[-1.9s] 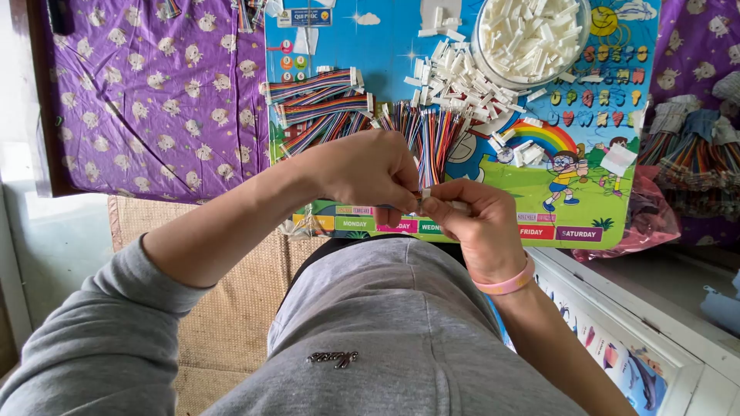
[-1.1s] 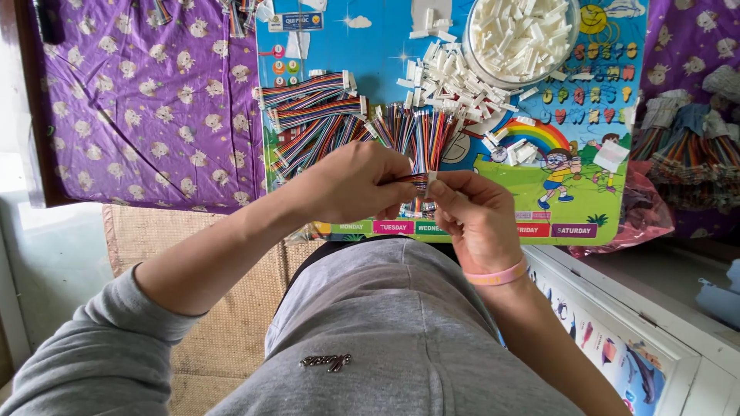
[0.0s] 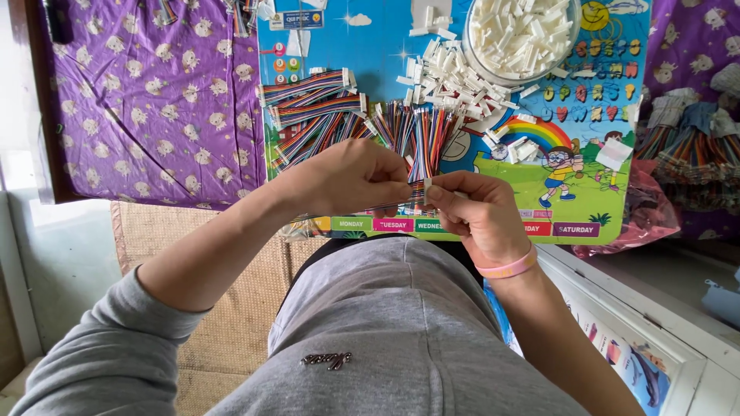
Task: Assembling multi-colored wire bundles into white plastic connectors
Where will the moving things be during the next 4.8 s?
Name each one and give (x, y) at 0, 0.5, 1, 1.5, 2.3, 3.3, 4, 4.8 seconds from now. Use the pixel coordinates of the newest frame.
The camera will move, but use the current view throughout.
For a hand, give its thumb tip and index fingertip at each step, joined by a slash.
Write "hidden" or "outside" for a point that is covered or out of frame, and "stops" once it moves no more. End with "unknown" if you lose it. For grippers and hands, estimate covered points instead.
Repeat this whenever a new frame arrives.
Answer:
multi-colored ribbon wire bundle: (414, 191) (413, 191) (413, 189) (318, 89) (305, 105) stops
white plastic connector: (428, 184) (428, 185) (426, 183) (327, 64) (319, 59) stops
multi-colored ribbon wire bundle: hidden hidden hidden hidden (429, 119) (401, 208) (392, 208) (392, 214)
left hand: (409, 187)/(401, 204) (412, 195)/(399, 209) (414, 192)/(400, 203) (356, 126)/(346, 100) (428, 161)/(423, 173) (448, 166)/(444, 181) (439, 174)/(434, 192) (443, 180)/(439, 195)
right hand: (427, 191)/(427, 186) (428, 193)/(426, 187) (426, 190)/(425, 184) (430, 189)/(445, 217) (427, 186)/(425, 207) (450, 141)/(439, 160) (444, 144)/(437, 169) (443, 140)/(446, 187)

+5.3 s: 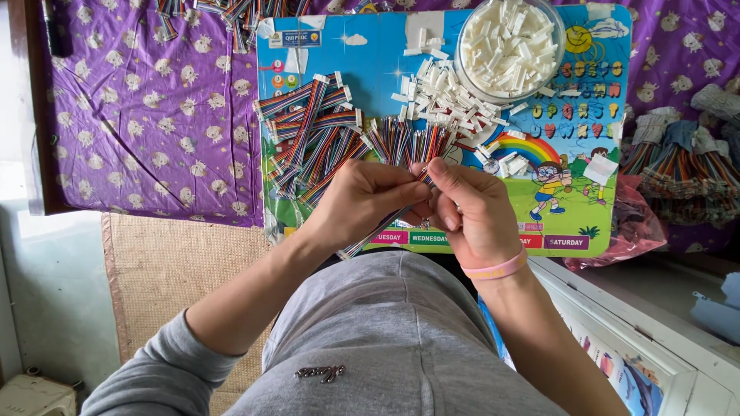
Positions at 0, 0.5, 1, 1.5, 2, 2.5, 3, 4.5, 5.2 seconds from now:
multi-colored ribbon wire bundle: (387, 216) (379, 214) (373, 233) (356, 227) (351, 221) (347, 219) (345, 219) (381, 209) (402, 187)
white plastic connector: hidden hidden (431, 205) (427, 210) (429, 209) (424, 206) (418, 199) (417, 195) (421, 185)
left hand: (429, 191)/(431, 202) (422, 183)/(424, 192) (415, 222)/(418, 226) (409, 230)/(413, 228) (408, 223)/(412, 220) (403, 220)/(408, 220) (403, 213)/(405, 222) (406, 184)/(397, 198) (407, 195)/(395, 213)
right hand: (431, 151)/(440, 209) (453, 155)/(419, 161) (426, 202)/(417, 184) (436, 213)/(424, 202) (437, 212)/(427, 201) (430, 209)/(422, 206) (416, 205)/(416, 200) (416, 204)/(416, 199) (418, 191)/(418, 189)

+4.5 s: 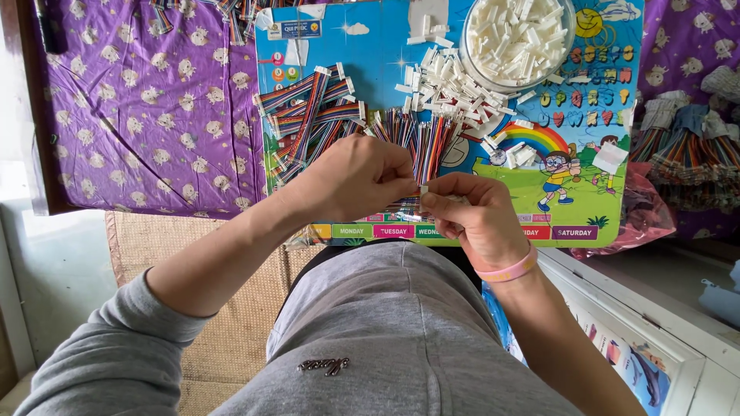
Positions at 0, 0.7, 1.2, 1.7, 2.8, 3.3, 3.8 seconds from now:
multi-colored ribbon wire bundle: (387, 206) (409, 183) (416, 179) (413, 178) (350, 183) (351, 189) (405, 193)
white plastic connector: (423, 191) (427, 180) (439, 176) (437, 176) (434, 181) (430, 181) (424, 189)
left hand: (413, 180)/(403, 194) (414, 192)/(402, 210) (414, 186)/(395, 184) (410, 189)/(390, 189) (416, 182)/(404, 190) (426, 180)/(415, 184) (408, 191)/(398, 204)
right hand: (423, 199)/(423, 194) (425, 186)/(425, 184) (444, 181)/(438, 177) (440, 181)/(435, 180) (439, 187)/(433, 178) (433, 187)/(429, 182) (424, 195)/(420, 192)

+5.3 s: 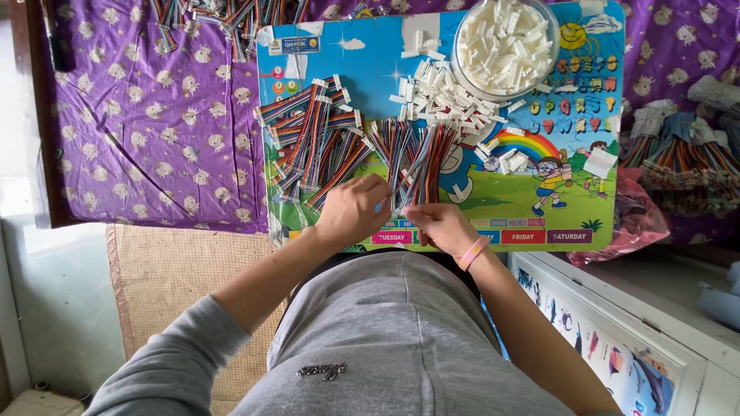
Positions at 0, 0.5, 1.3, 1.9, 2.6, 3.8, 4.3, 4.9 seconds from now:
multi-colored ribbon wire bundle: (399, 173) (430, 126) (390, 140) (386, 222) (379, 216) (367, 218) (373, 227) (354, 224)
white plastic connector: hidden hidden hidden hidden hidden (432, 186) (431, 201) (428, 212)
left hand: (389, 197)/(387, 199) (420, 209)/(429, 201) (417, 161)/(428, 171) (431, 183)/(431, 193) (424, 188)/(428, 192) (406, 194)/(413, 204) (419, 211)/(423, 220) (410, 225)/(409, 230)
right hand: (410, 216)/(406, 212) (430, 192)/(414, 195) (410, 217)/(420, 243) (424, 153)/(418, 161) (428, 153)/(422, 190) (441, 187)/(426, 175) (433, 206)/(423, 197) (432, 217)/(422, 207)

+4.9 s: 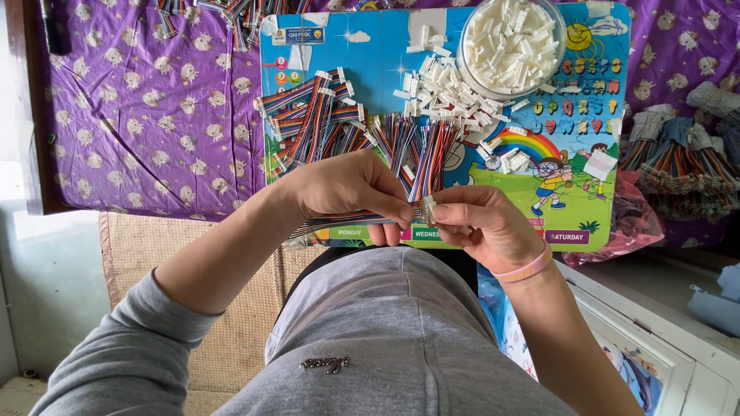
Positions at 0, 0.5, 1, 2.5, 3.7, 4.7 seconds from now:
multi-colored ribbon wire bundle: (356, 218) (355, 218) (355, 225) (353, 185) (337, 144) (337, 144)
white plastic connector: (430, 208) (430, 211) (423, 205) (426, 189) (373, 119) (373, 119)
multi-colored ribbon wire bundle: hidden hidden hidden hidden (404, 169) (402, 205)
left hand: (414, 221)/(413, 226) (417, 223)/(418, 226) (413, 219)/(416, 226) (414, 200)/(396, 192) (407, 181)/(394, 186) (447, 166)/(442, 183)
right hand: (435, 213)/(425, 203) (435, 213)/(426, 204) (423, 208)/(423, 199) (426, 186)/(421, 183) (421, 200)/(418, 199) (459, 154)/(449, 196)

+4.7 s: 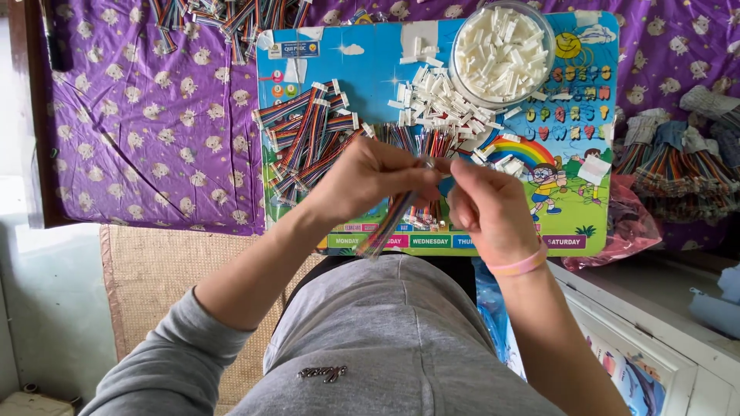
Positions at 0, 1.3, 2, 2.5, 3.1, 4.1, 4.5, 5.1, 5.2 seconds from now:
multi-colored ribbon wire bundle: (394, 214) (369, 213) (366, 227) (371, 236) (349, 229) (345, 227) (347, 231) stops
white plastic connector: hidden hidden (429, 190) (430, 209) (426, 217) stops
left hand: (437, 175)/(433, 191) (406, 184)/(408, 195) (411, 208)/(415, 210) (417, 225)/(419, 228) (405, 231)/(409, 232) (404, 234)/(410, 235) (405, 243)/(408, 244) (407, 238)/(414, 237) (409, 235)/(415, 236)
right hand: (450, 162)/(441, 203) (437, 189)/(423, 180) (430, 203)/(422, 178) (440, 208)/(428, 204) (431, 222)/(420, 206) (428, 226)/(419, 213) (431, 230)/(423, 218) stops

